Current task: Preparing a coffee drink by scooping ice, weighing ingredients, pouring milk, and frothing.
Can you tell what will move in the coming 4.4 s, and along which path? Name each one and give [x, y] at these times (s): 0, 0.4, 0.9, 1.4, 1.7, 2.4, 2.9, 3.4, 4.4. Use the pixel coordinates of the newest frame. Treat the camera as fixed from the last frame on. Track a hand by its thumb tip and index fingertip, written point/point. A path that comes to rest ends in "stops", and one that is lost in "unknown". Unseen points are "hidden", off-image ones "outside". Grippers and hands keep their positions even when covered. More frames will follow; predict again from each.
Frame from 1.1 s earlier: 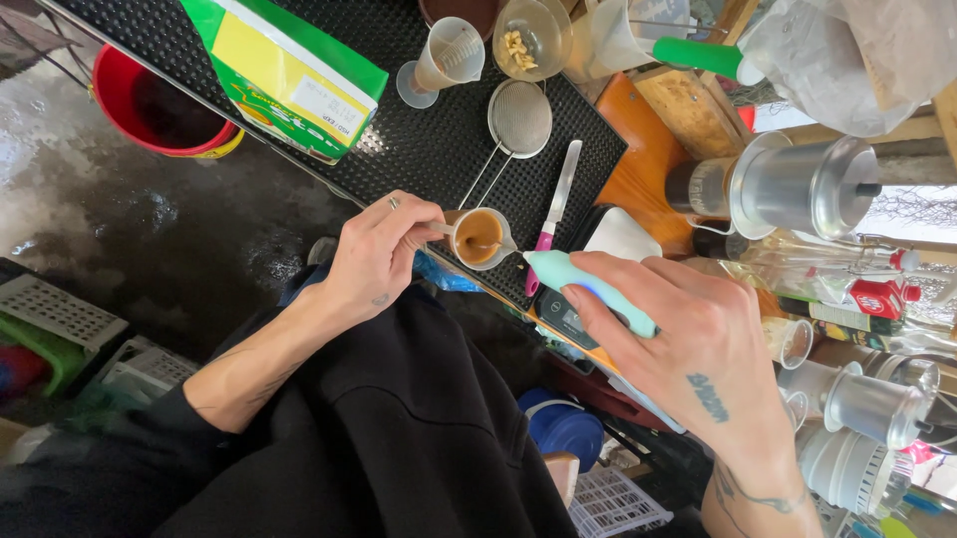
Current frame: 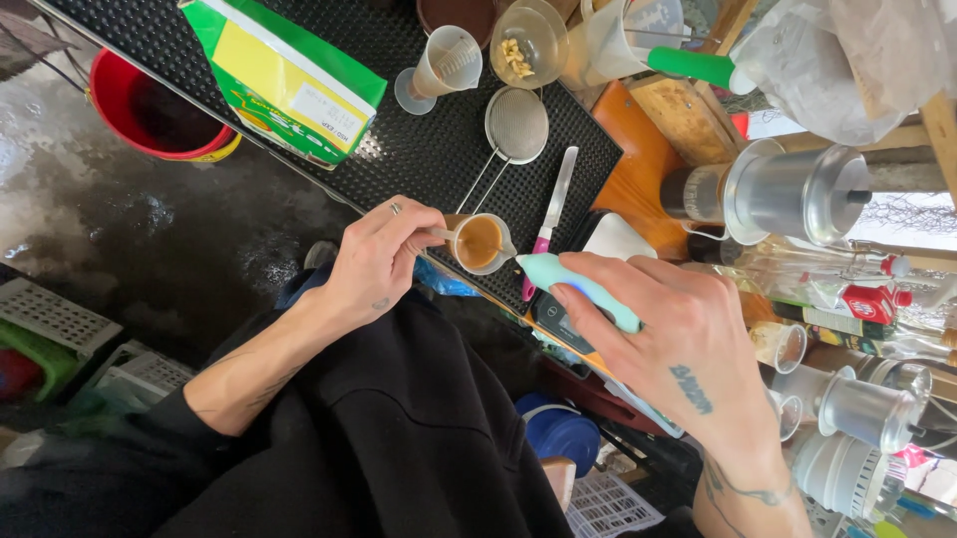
mint green handheld milk frother: [573, 288] [576, 285] [590, 282] [581, 288] [571, 287] [578, 287] [587, 286] [595, 288] [706, 295]
small glass measuring cup of coffee: [480, 244] [480, 244] [479, 252] [481, 252] [481, 251] [481, 249] [480, 247] [475, 240] [460, 223]
left hand: [433, 226]/[441, 229] [433, 227]/[442, 231] [429, 227]/[443, 235] [428, 226]/[445, 235] [430, 227]/[445, 236] [430, 227]/[446, 236] [434, 225]/[444, 234] [430, 221]/[439, 228] [414, 212]/[421, 214]
right hand: [565, 288]/[559, 266] [566, 285]/[563, 261] [580, 278]/[578, 256] [570, 285]/[569, 262] [554, 285]/[555, 263] [565, 286]/[564, 261] [576, 285]/[575, 264] [591, 288]/[587, 266] [714, 306]/[702, 262]

